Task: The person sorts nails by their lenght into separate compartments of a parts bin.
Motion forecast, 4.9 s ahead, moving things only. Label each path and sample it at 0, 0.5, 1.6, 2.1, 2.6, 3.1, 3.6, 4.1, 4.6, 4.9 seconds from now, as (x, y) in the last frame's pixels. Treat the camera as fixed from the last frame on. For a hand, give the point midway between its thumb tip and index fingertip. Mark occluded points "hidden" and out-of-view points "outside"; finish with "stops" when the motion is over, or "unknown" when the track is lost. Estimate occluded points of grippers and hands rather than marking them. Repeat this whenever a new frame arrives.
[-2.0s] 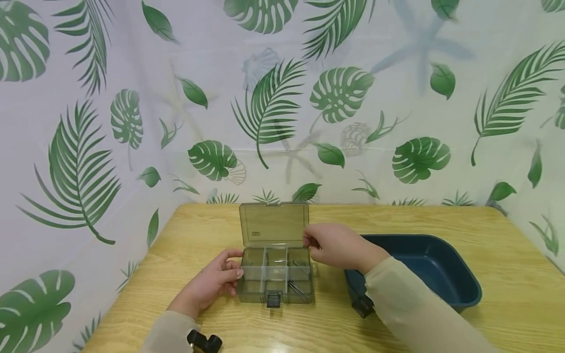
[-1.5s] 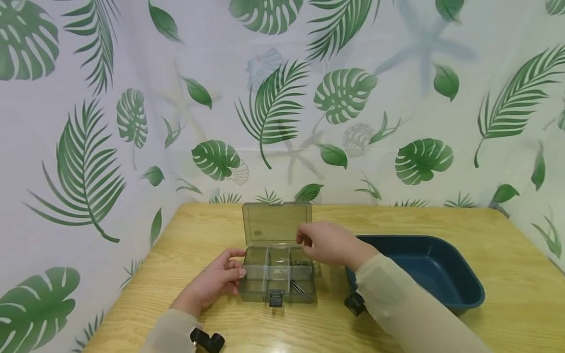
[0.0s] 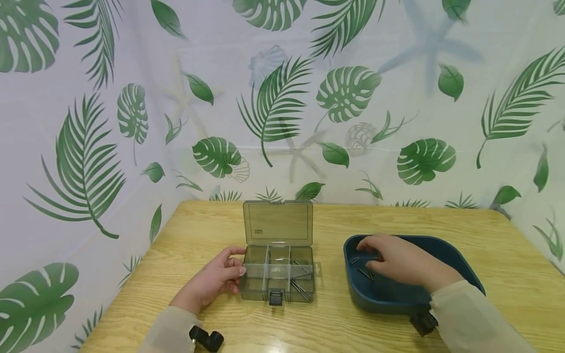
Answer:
metal nail: (365, 275) (365, 275) hidden (356, 266) (330, 265) (301, 267) (279, 273) (280, 278) (282, 284) (282, 284)
right hand: (362, 251) (366, 270) (368, 271) (362, 261) (340, 259) (312, 262) (293, 266) (286, 265) (306, 259) (336, 260)

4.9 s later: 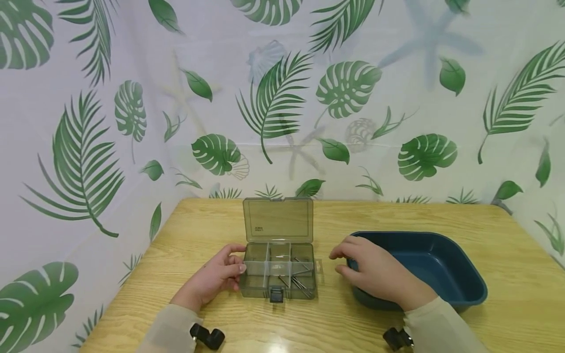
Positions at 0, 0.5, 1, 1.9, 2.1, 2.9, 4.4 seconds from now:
metal nail: (370, 272) (370, 272) (370, 272) (380, 276) (378, 277) (361, 261) (274, 266)
right hand: (336, 257) (368, 264) (369, 267) (378, 266) (378, 268) (365, 256) (287, 259)

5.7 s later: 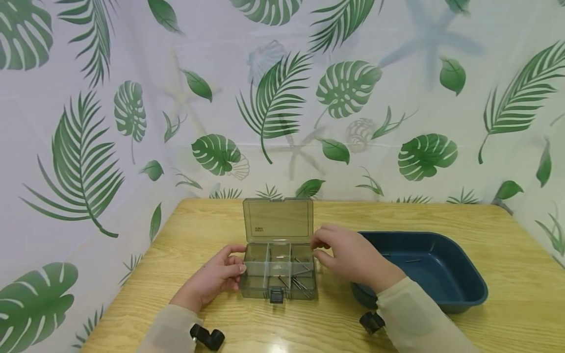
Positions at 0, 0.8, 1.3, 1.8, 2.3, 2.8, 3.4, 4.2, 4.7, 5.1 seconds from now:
metal nail: hidden hidden hidden hidden (360, 253) (327, 247) (289, 252) (281, 256) stops
right hand: (318, 246) (359, 256) (364, 265) (366, 261) (363, 246) (334, 242) (300, 244) (288, 241) (306, 241) (334, 240)

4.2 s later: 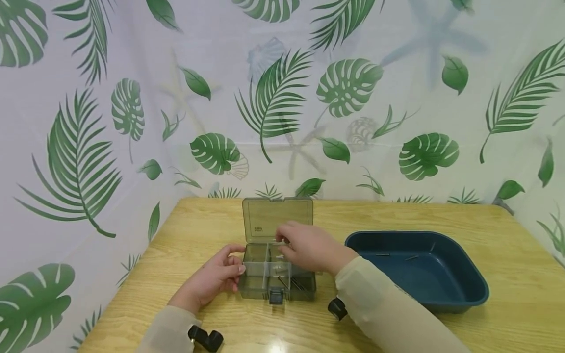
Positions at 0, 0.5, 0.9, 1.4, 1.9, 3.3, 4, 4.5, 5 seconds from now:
metal nail: (382, 255) (382, 255) (382, 255) (382, 255) (382, 255) hidden (340, 259) (306, 250) (284, 249)
right hand: (287, 241) (306, 241) (334, 240) (374, 245) (388, 254) (375, 265) (349, 252) (315, 246) (296, 243)

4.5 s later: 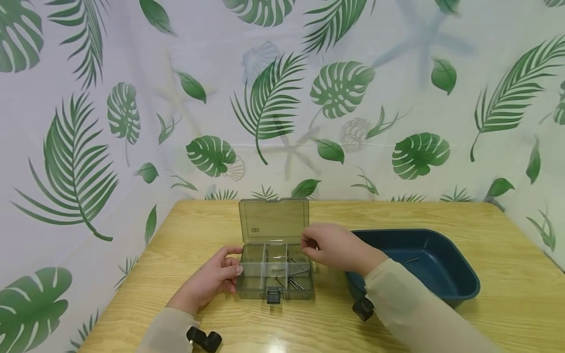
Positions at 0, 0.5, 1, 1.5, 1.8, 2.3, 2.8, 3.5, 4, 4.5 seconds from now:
metal nail: (302, 249) (281, 249) (275, 248) hidden hidden hidden hidden hidden hidden hidden
right hand: (311, 245) (292, 242) (285, 243) (298, 243) (317, 244) (361, 246) (389, 249) (405, 256) (406, 257) (402, 250)

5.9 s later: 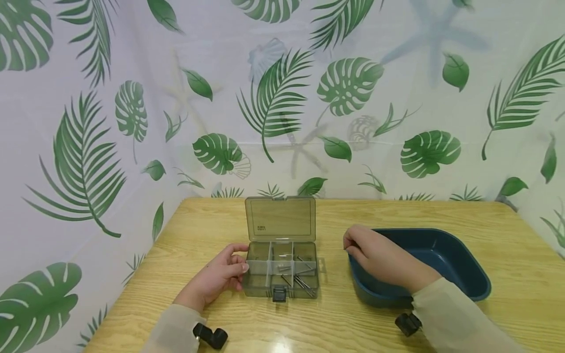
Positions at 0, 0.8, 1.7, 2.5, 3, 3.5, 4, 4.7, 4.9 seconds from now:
metal nail: (347, 250) (294, 248) hidden hidden hidden hidden hidden hidden hidden
left hand: (261, 249) (261, 249) (262, 249) (249, 214) (255, 210) (256, 231) (271, 257) (284, 269) (289, 270)
right hand: (349, 243) (302, 242) (303, 231) (324, 216) (320, 215) (318, 233) (307, 258) (295, 272) (294, 271)

